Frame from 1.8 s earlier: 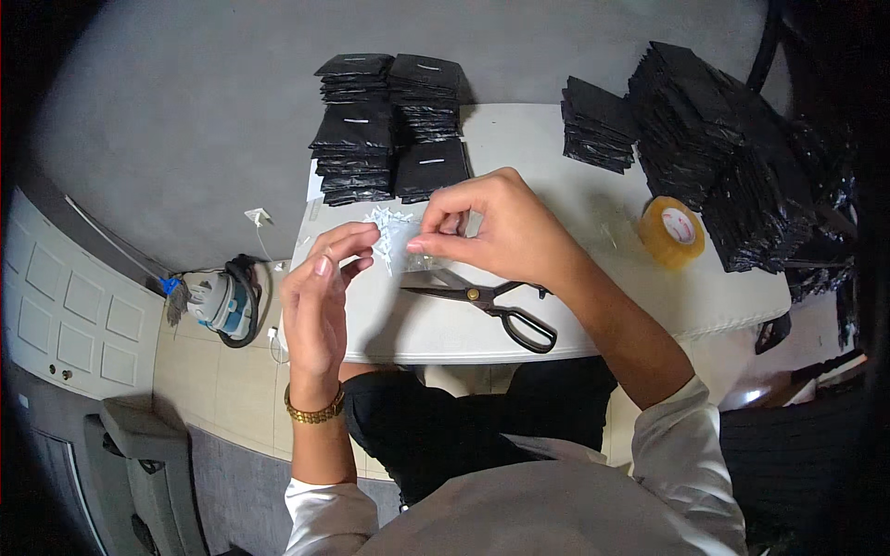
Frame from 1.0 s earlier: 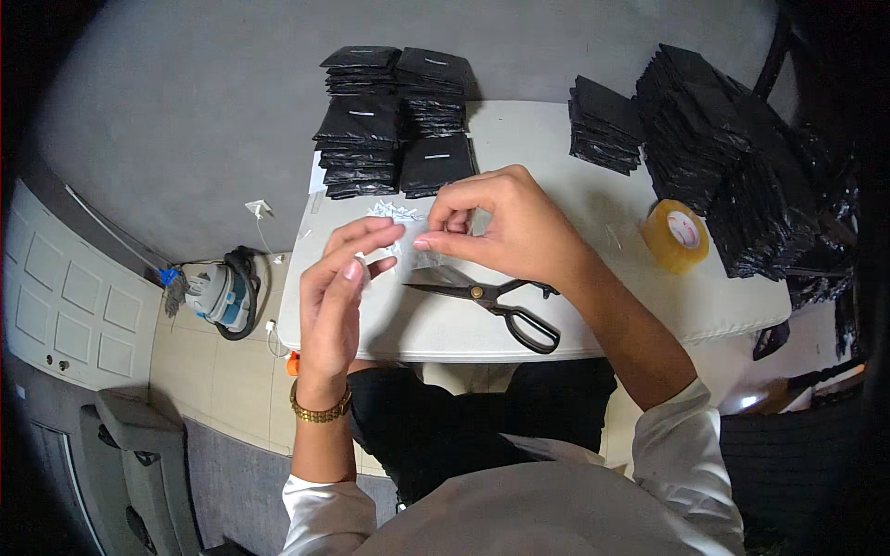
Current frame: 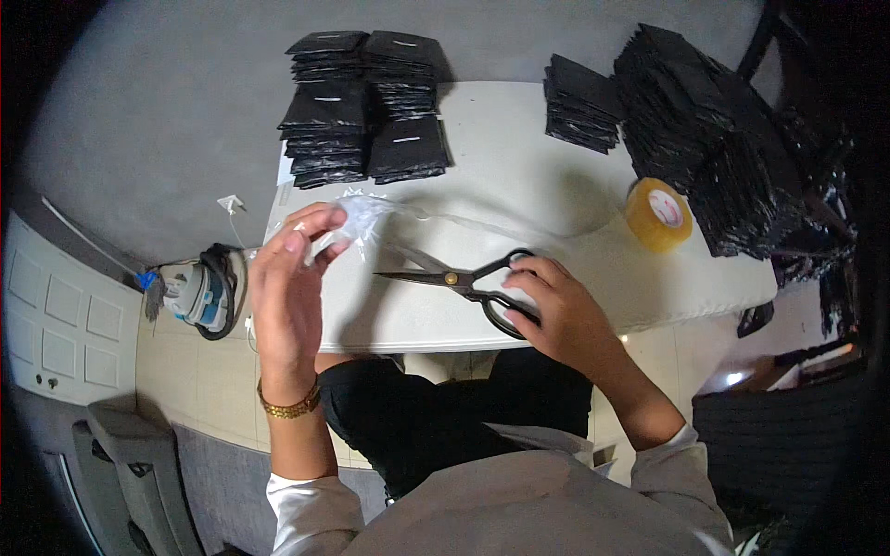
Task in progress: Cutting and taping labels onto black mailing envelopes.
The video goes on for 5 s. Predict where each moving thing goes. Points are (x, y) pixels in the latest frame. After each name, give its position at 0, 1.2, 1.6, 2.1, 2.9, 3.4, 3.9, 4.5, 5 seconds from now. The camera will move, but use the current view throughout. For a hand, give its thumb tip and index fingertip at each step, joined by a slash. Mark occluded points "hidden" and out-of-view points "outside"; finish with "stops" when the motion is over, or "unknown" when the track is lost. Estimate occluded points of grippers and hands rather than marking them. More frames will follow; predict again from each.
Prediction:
black-handled scissors: (459, 281) (460, 281) (449, 365) (387, 350) (376, 330) (374, 325) (379, 327) (375, 365) (399, 359)
long strip of clear tape: (480, 225) (455, 207) (461, 203) (458, 233) (458, 239) (466, 239) (486, 241) (467, 241) (471, 230)
small piece of clear tape: hidden hidden hidden hidden hidden (317, 280) (302, 234) (286, 220) (286, 213)
left hand: (280, 238)/(333, 220) (259, 226)/(297, 215) (273, 230)/(305, 219) (278, 276)/(310, 255) (296, 288)/(321, 264) (292, 290)/(317, 265) (264, 272)/(307, 229) (296, 253)/(296, 216) (321, 252)/(292, 211)
right hand: (513, 313)/(516, 286) (516, 309)/(507, 283) (456, 436)/(454, 401) (388, 422)/(389, 391) (370, 397)/(380, 376) (369, 383)/(376, 377) (378, 384)/(385, 376) (383, 428)/(399, 407) (393, 422)/(404, 399)

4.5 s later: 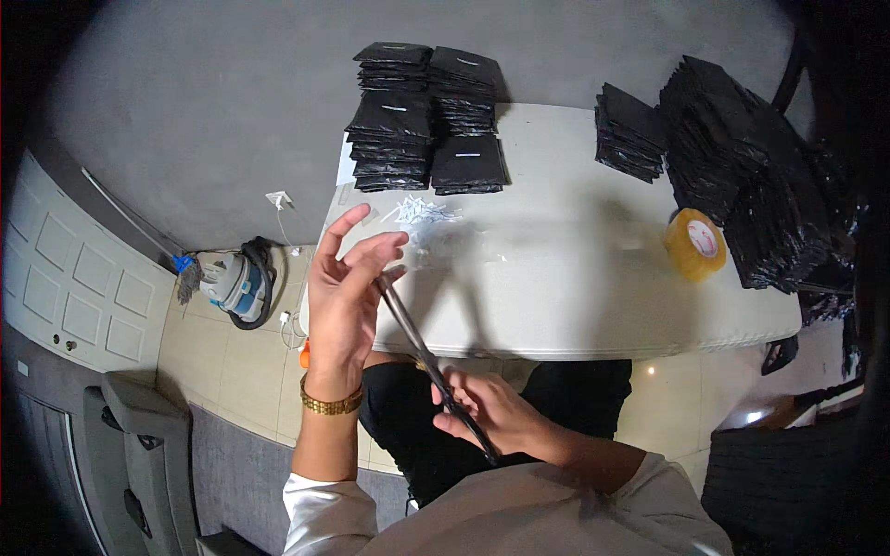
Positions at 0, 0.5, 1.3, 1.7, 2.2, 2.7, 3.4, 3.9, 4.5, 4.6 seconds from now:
black-handled scissors: (428, 361) (452, 358) (448, 334) (447, 329) (446, 326) (446, 329) (441, 345) (463, 369) (458, 350) (460, 359)
long strip of clear tape: (528, 253) (536, 242) (541, 246) (541, 243) (545, 241) (542, 256) (535, 248) (535, 252) (543, 244) (543, 243)
small piece of clear tape: (363, 211) (364, 205) (375, 214) (373, 216) (372, 217) (330, 209) (349, 199) (350, 188) stops
small piece of clear tape: hidden hidden hidden hidden (416, 256) (367, 212) (388, 207) (385, 201) stops
left hand: (372, 243)/(371, 210) (395, 246)/(368, 204) (362, 238)/(377, 212) (366, 241)/(375, 215) (369, 242)/(376, 217) (345, 248)/(334, 209) (351, 239)/(356, 198) (408, 240)/(356, 189) (377, 224)/(358, 189) (375, 223)/(355, 184)
right hand: (428, 423)/(445, 405) (438, 418)/(450, 398) (431, 396)/(441, 378) (431, 385)/(441, 376) (432, 378)/(441, 376) (434, 379)/(445, 376) (432, 399)/(448, 388) (449, 422)/(461, 403) (442, 407)/(455, 390) (444, 410)/(456, 395)

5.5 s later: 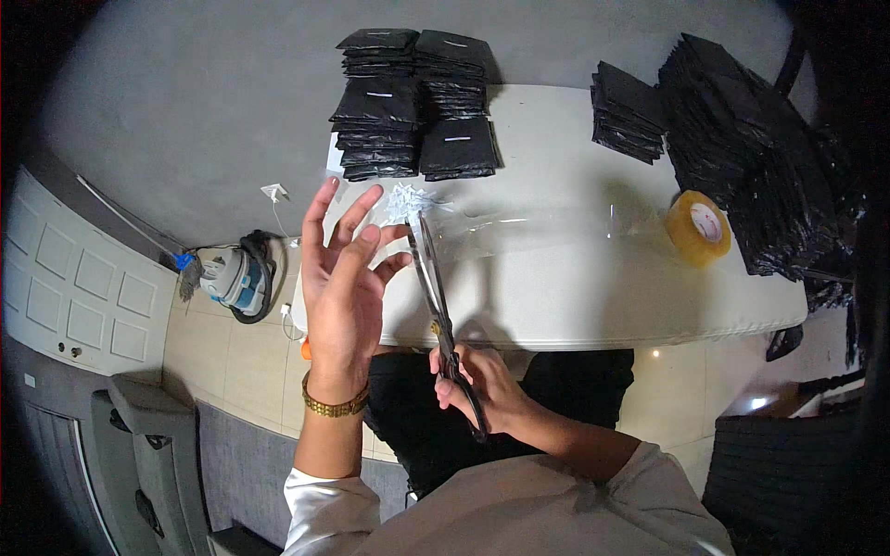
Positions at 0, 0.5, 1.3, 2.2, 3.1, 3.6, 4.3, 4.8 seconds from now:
black-handled scissors: (442, 328) (441, 322) (510, 241) (507, 279) (651, 310) stops
long strip of clear tape: (540, 227) (540, 224) (581, 219) (567, 218) stops
small piece of clear tape: (332, 182) (334, 182) (304, 208) (343, 222) (562, 236) (566, 252) (606, 264) (618, 292)
small piece of clear tape: (375, 190) (377, 190) (349, 209) (397, 224) (608, 259) (598, 290) (635, 307) (638, 338)
small piece of clear tape: hidden hidden (382, 266) (440, 290) (613, 322) (593, 340) (619, 367) (619, 396)
left hand: (359, 232)/(338, 181) (357, 231)/(340, 181) (323, 256)/(311, 203) (369, 301)/(345, 214) (596, 364)/(530, 215) (586, 354)/(540, 238) (616, 366)/(579, 248) (619, 387)/(596, 278)
right hand: (427, 385)/(438, 373) (428, 376)/(437, 368) (498, 292)/(521, 282) (552, 294)/(554, 267) (588, 353)/(589, 351) (633, 347)/(635, 348) (635, 340)/(640, 361) (622, 353)/(638, 334)

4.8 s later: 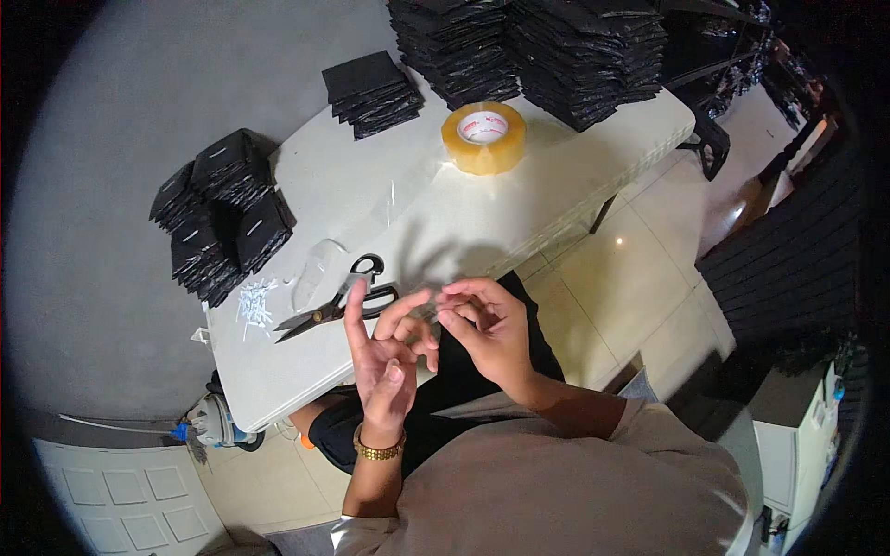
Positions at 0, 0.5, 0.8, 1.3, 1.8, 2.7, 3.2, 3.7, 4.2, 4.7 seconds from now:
small piece of clear tape: (359, 284) (316, 276) (318, 288) (345, 288) (347, 285) (353, 285) (357, 279) (350, 290) (367, 282) (411, 248)
small piece of clear tape: (432, 297) (454, 315) (472, 295) (476, 282) hidden hidden hidden hidden hidden hidden
small piece of clear tape: (431, 364) (396, 330) (400, 341) (414, 344) (411, 344) (418, 341) (418, 345) (441, 338) (441, 337) (440, 328)
left hand: (398, 366)/(354, 278) (374, 333)/(311, 269) (364, 347)/(314, 282) (389, 349)/(341, 282) (408, 334)/(345, 280) (416, 335)/(352, 283) (413, 346)/(357, 276) (352, 349)/(352, 286) (422, 339)/(371, 283) (421, 336)/(402, 246)
right hand: (440, 315)/(446, 289) (462, 318)/(466, 314) (476, 299)/(479, 299) (478, 287)/(481, 291) (456, 339)/(472, 328) (422, 351)/(420, 340) (424, 353)/(424, 346) (460, 327)/(463, 318) (457, 342)/(462, 337) (477, 330)/(473, 310)

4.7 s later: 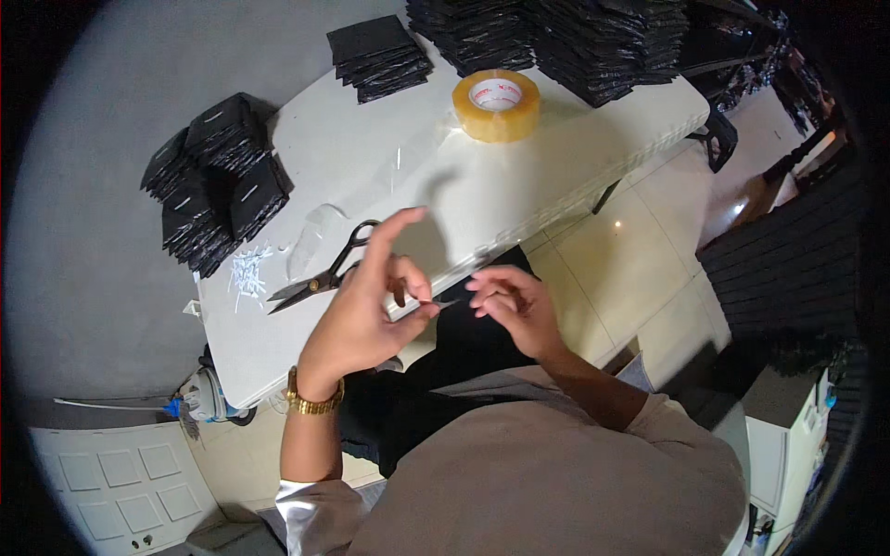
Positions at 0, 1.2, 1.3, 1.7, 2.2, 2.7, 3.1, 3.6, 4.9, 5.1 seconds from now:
small piece of clear tape: (419, 213) (499, 187) (500, 187) (503, 186) (417, 262) (437, 294) (437, 290) (445, 287) hidden hidden
left hand: (425, 308)/(409, 211) (457, 259)/(495, 188) (458, 259)/(495, 189) (461, 260)/(498, 189) (407, 294)/(412, 257) (423, 320)/(435, 292) (416, 315)/(416, 281) (431, 312)/(438, 282) (358, 306)/(356, 303) (289, 297)/(292, 312)
right hand: (482, 304)/(480, 282) (466, 274)/(461, 277) (466, 274)/(461, 277) (464, 275)/(474, 301) (454, 315)/(464, 315) (447, 305)/(445, 293) (447, 308)/(447, 297) (454, 300)/(451, 298) (428, 335)/(458, 333) (353, 281)/(364, 262)

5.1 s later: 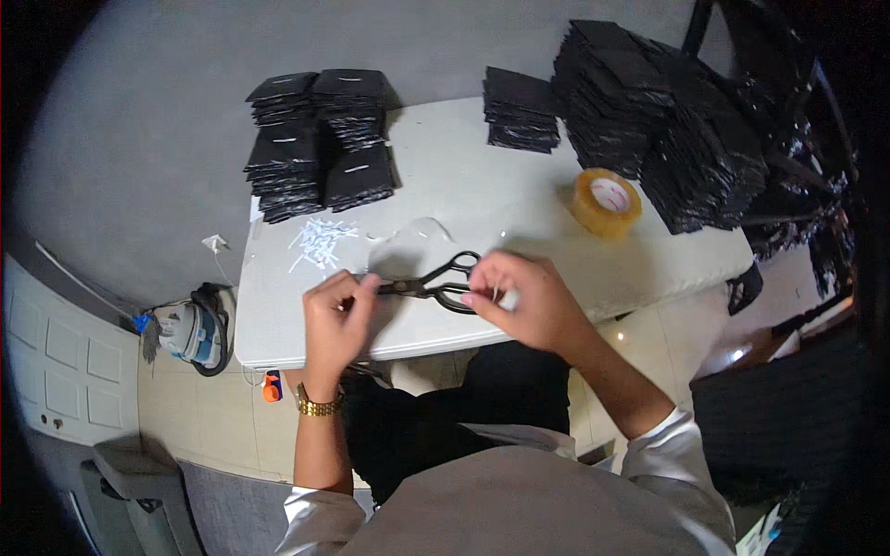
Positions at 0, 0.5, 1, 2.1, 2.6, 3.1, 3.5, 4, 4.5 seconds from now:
black-handled scissors: (414, 288) (414, 288) (406, 283) (406, 284) (406, 284) (406, 284) (402, 287) (401, 293) (376, 411)
long strip of clear tape: (473, 234) (404, 244) (450, 238) (452, 231) (451, 236) (453, 237) (429, 235) (430, 236) (430, 228)
left hand: (377, 286)/(371, 301) (363, 271)/(356, 270) (356, 252)/(355, 255) (310, 239)/(302, 253) (310, 255)/(300, 269) (300, 263)/(291, 272) (293, 260)/(288, 267) (297, 266)/(294, 272) (300, 256)/(296, 268)
right hand: (468, 300)/(483, 289) (382, 263)/(370, 242) (422, 299)/(426, 283) (594, 215)/(599, 196) (601, 223)/(597, 197) (600, 206)/(599, 187) (468, 299)/(463, 276) (471, 291)/(461, 274) (414, 429)/(396, 405)

